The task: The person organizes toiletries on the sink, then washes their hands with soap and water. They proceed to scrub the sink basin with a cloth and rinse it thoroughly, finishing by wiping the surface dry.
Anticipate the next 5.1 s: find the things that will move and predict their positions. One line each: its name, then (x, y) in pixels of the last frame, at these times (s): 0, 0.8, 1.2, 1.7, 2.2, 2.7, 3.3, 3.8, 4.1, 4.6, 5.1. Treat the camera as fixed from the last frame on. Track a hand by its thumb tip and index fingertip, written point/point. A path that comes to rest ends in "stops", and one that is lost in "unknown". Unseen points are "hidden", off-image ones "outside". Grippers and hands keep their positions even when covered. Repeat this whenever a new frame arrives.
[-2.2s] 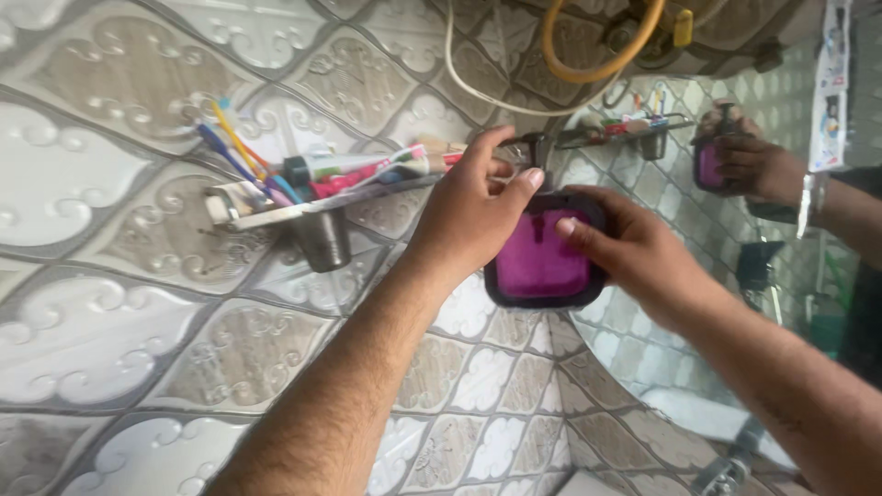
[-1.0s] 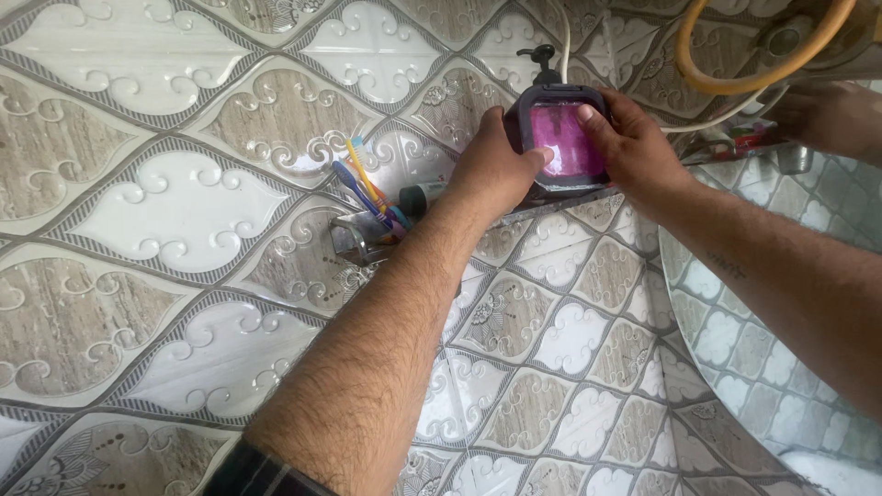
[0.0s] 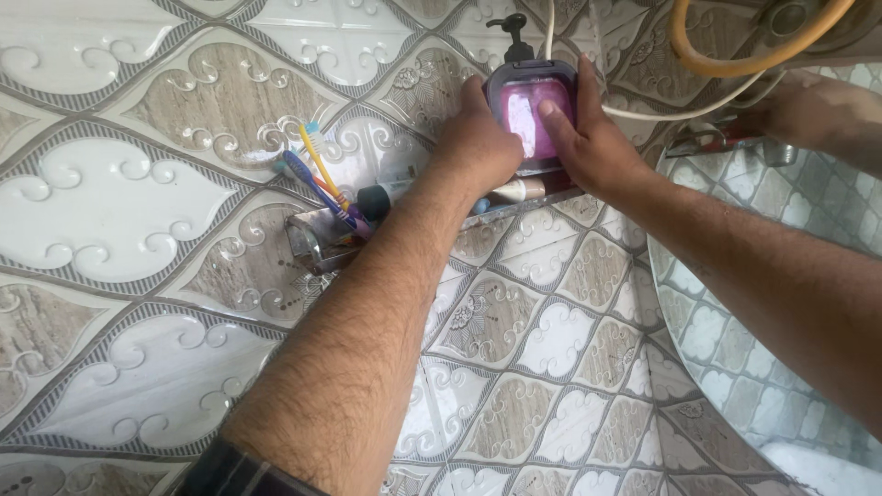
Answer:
purple soap dispenser with black frame: (533, 117) (542, 141) (558, 157) (579, 168) (561, 204) hidden hidden hidden hidden hidden hidden
left hand: (510, 144)/(469, 85) (527, 142)/(508, 126) (535, 151)/(525, 151) (559, 143)/(554, 148) (698, 339)/(700, 335) outside outside outside outside outside outside
right hand: (538, 103)/(585, 49) (565, 130)/(579, 119) (571, 153)/(594, 131) (579, 173)/(603, 141) (708, 305)/(683, 301) outside outside outside outside outside outside

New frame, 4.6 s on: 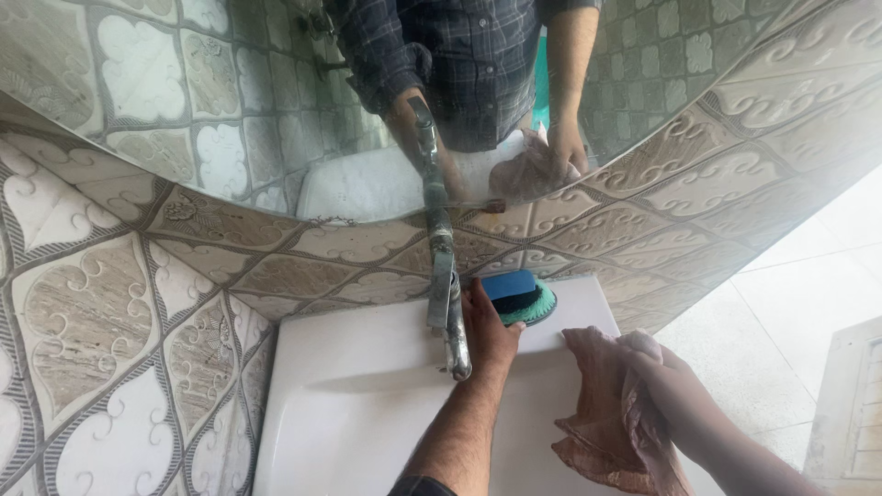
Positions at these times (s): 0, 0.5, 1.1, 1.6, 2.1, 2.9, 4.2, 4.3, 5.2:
pink cloth: (613, 420) (581, 413) (525, 422) (520, 418) (531, 411) (526, 413) outside stops
green scrub brush: (526, 304) (498, 316) (342, 343) (348, 340) (322, 347) (327, 347) outside outside hidden
blue soap bar: (507, 285) (485, 300) (327, 331) (339, 333) (398, 330) stops
left hand: (525, 320)/(476, 275) (499, 348)/(461, 294) (349, 370)/(307, 331) (338, 358)/(317, 330) (405, 350)/(383, 335) (341, 374)/(300, 339) outside outside unknown
right hand: (629, 352)/(615, 350) (595, 347)/(585, 345) (530, 352)/(526, 345) (524, 350)/(525, 345) (544, 350)/(540, 346) (467, 386)/(466, 346) (437, 375)/(384, 425) (440, 410)/(373, 453) unknown

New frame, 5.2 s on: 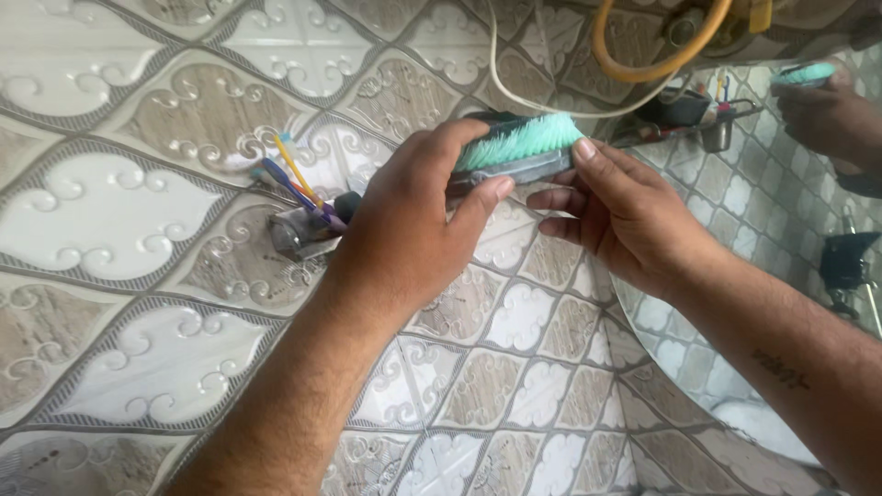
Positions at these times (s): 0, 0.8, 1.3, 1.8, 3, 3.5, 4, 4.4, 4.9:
green scrub brush: (513, 150) (399, 173) (394, 166) hidden hidden hidden hidden hidden hidden
left hand: (505, 184)/(486, 127) (389, 190)/(380, 154) (391, 182)/(369, 135) (601, 309)/(594, 291) outside outside outside outside outside
right hand: (589, 143)/(552, 157) (433, 177)/(448, 176) (428, 173)/(439, 146) (617, 324)/(614, 320) outside outside outside outside outside

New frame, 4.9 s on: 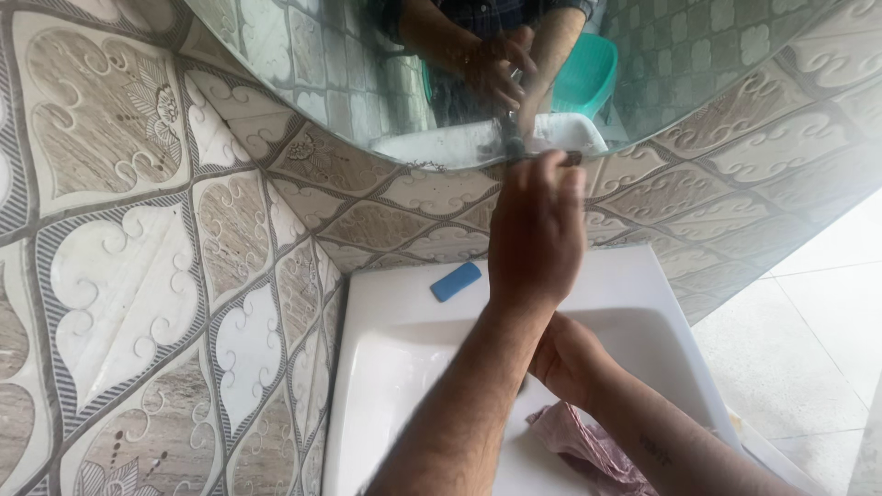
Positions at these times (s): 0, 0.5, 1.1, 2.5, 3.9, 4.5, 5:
left hand: (566, 176)/(554, 163) (498, 306)/(524, 308) (492, 291)/(506, 279) (564, 271)/(577, 276) (422, 345)/(435, 343) (500, 302)/(521, 310) (419, 482)/(422, 466)
right hand: (538, 316)/(512, 319) (528, 291)/(511, 305) (534, 287)/(512, 286) (598, 271)/(581, 268) (477, 319)/(460, 324) (510, 288)/(517, 305) (489, 453)/(474, 457)

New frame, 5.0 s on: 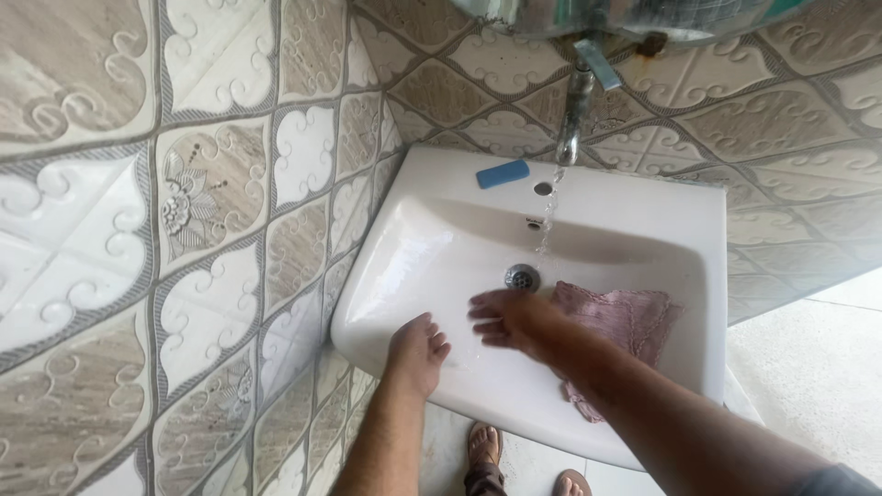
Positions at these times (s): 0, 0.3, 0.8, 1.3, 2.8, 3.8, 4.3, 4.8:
pink cloth: (616, 331) (616, 331) (616, 331) (616, 331) (545, 154) (581, 207) (569, 177) (555, 239)
left hand: (423, 319)/(429, 315) (508, 232)/(531, 232) (503, 179)/(527, 177) (522, 358)/(515, 365) (552, 146)/(540, 139) (572, 149)/(575, 163) (548, 165)/(538, 136) (571, 185)/(573, 170)
right hand: (486, 299)/(473, 305) (566, 209)/(539, 213) (555, 152)/(546, 157) (587, 365)/(594, 363) (558, 171)/(533, 187) (589, 152)/(574, 158) (598, 180)/(583, 178) (592, 173)/(565, 180)

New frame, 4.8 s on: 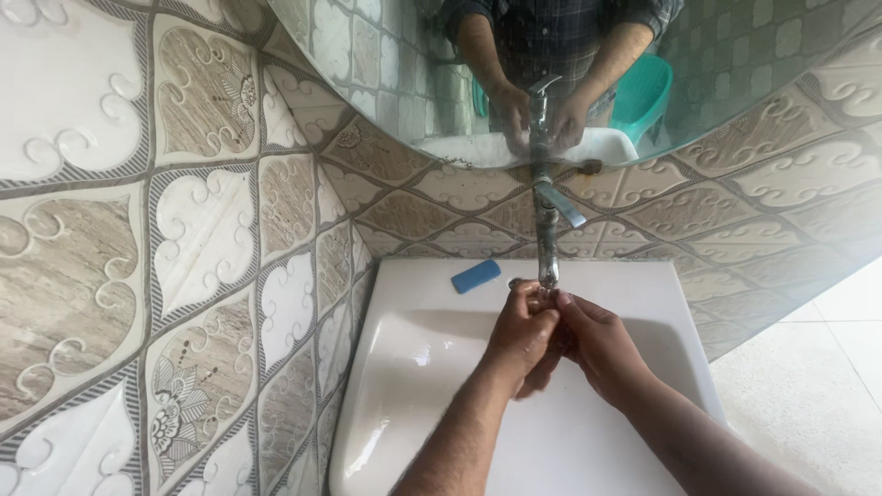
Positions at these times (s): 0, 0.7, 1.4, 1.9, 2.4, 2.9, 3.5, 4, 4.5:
pink cloth: (544, 358) (541, 322) (532, 342) (548, 334) (547, 319) (551, 320) (548, 330) (551, 321) (555, 322)
left hand: (551, 312)/(548, 293) (490, 273)/(487, 278) (512, 271)/(531, 275) (555, 327)/(550, 333) (537, 295)/(539, 287) (544, 275)/(552, 277) (552, 271)/(538, 274) (532, 272)/(540, 277) (549, 269)/(538, 269)
right hand: (566, 294)/(541, 298) (594, 275)/(572, 289) (528, 298)/(532, 273) (564, 251)/(555, 267) (567, 311)/(538, 304) (550, 280)/(537, 285) (529, 305)/(529, 294) (534, 309)/(543, 294) (543, 285)/(536, 311)

